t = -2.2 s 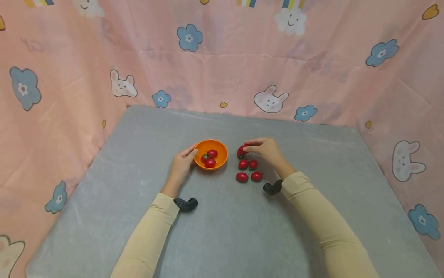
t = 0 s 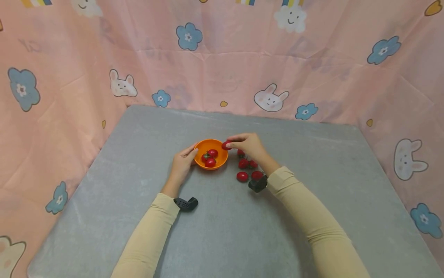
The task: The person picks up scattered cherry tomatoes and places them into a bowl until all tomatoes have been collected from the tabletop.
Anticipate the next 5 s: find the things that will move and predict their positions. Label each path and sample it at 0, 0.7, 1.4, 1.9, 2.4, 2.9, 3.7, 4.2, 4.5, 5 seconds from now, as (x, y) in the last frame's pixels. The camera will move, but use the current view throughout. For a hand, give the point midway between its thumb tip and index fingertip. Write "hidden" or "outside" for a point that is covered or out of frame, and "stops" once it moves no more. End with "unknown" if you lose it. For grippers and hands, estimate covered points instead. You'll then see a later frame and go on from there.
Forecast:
red cherry tomato: (226, 145) (221, 145) (216, 145) (212, 146) (209, 147) (207, 148) stops
right hand: (232, 142) (227, 142) (221, 142) (219, 142) (215, 144) (212, 144) (210, 148) (225, 141) (240, 142) (247, 144)

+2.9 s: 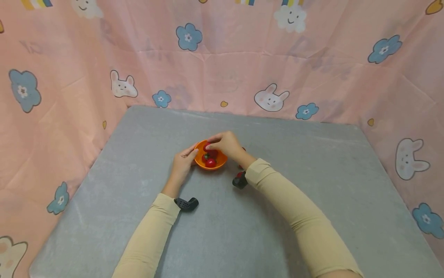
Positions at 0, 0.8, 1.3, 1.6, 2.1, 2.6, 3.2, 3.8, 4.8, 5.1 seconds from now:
red cherry tomato: (242, 153) (242, 153) (242, 153) (242, 153) (242, 153) (242, 153) (241, 152) (240, 147) (230, 142) (225, 142)
right hand: (212, 145) (210, 148) (225, 141) (240, 142) (247, 144) (247, 146) (246, 150) (245, 145) (235, 140) (230, 140)

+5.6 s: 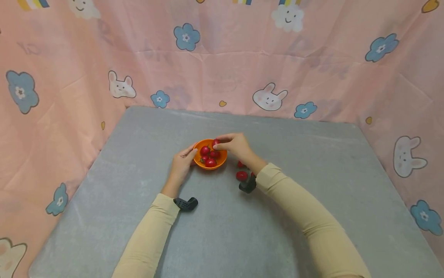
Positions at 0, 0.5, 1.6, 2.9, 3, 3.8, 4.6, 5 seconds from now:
red cherry tomato: (216, 144) (209, 149) (204, 154) stops
right hand: (221, 143) (214, 147) (208, 154) (226, 146) (229, 146) (249, 151) (258, 159) (258, 161)

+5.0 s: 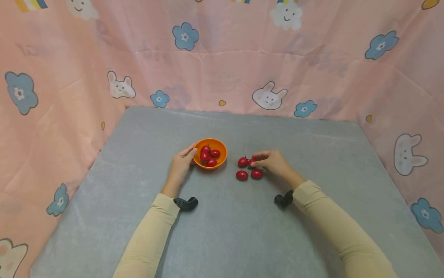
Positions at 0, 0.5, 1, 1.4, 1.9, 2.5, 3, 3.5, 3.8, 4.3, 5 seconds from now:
red cherry tomato: (253, 163) (253, 162) (250, 157) (243, 154) (234, 151) (226, 147) (217, 144) (211, 143) (208, 144) (205, 145) (203, 146)
right hand: (257, 160) (258, 159) (256, 155) (249, 151) (240, 147) (231, 144) (223, 142) (216, 141) (213, 142) (210, 143) (209, 144)

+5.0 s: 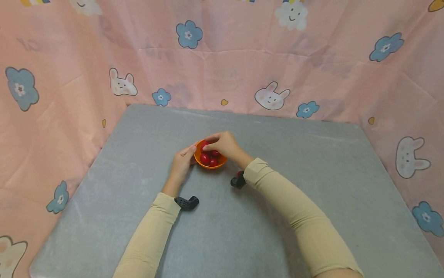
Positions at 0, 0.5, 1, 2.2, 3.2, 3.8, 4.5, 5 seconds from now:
red cherry tomato: (244, 163) (244, 163) (244, 163) (244, 163) (244, 160) (235, 147) (219, 147) (213, 150)
right hand: (211, 144) (217, 143) (237, 147) (252, 156) (249, 156) (241, 144) (224, 144) (219, 147)

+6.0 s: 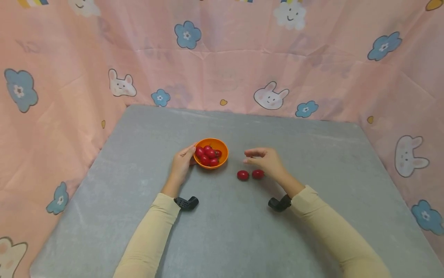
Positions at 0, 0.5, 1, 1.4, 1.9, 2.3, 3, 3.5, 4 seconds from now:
red cherry tomato: (258, 175) (258, 175) (258, 174) (256, 171) (243, 154) (230, 147) (216, 143) (212, 145) (212, 145)
right hand: (251, 156) (262, 165) (262, 170) (262, 168) (250, 153) (237, 146) (222, 142) (218, 143) (227, 143)

